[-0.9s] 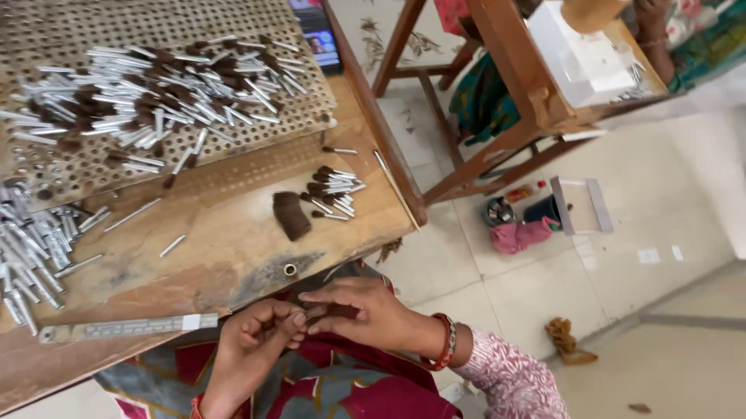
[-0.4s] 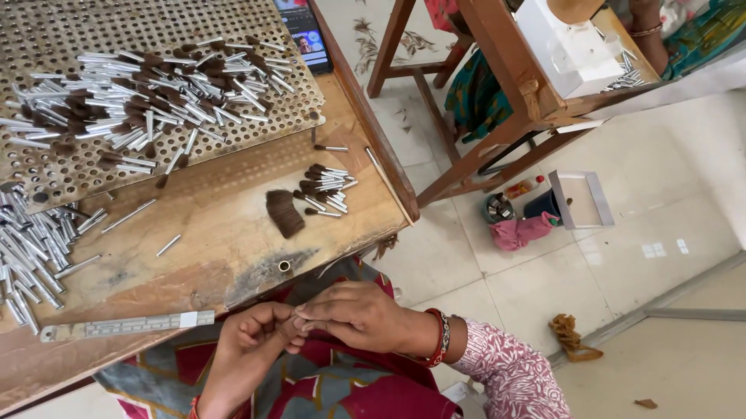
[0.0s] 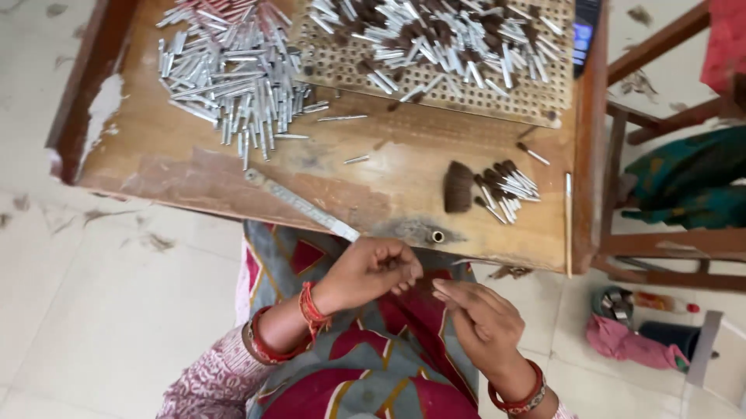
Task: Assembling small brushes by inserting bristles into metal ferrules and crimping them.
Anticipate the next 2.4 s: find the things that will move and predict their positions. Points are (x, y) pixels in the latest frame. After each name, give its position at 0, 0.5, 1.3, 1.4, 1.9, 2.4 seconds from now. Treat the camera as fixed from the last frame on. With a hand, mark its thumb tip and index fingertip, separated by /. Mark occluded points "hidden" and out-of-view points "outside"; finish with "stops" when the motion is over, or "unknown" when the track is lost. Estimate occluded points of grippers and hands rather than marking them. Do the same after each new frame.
short silver metal ferrule: (357, 159) (395, 174) (437, 282) (438, 282) (430, 280) (429, 275)
left hand: (417, 273)/(417, 277) (387, 180)/(383, 171) (422, 270)/(424, 270) (423, 272)/(426, 271) (419, 269)/(418, 267) (415, 267)/(418, 264)
right hand: (449, 295)/(442, 279) (462, 280)/(458, 267) (448, 285)/(453, 277) (448, 285)/(452, 277) (440, 283)/(441, 271) (441, 284)/(438, 264)

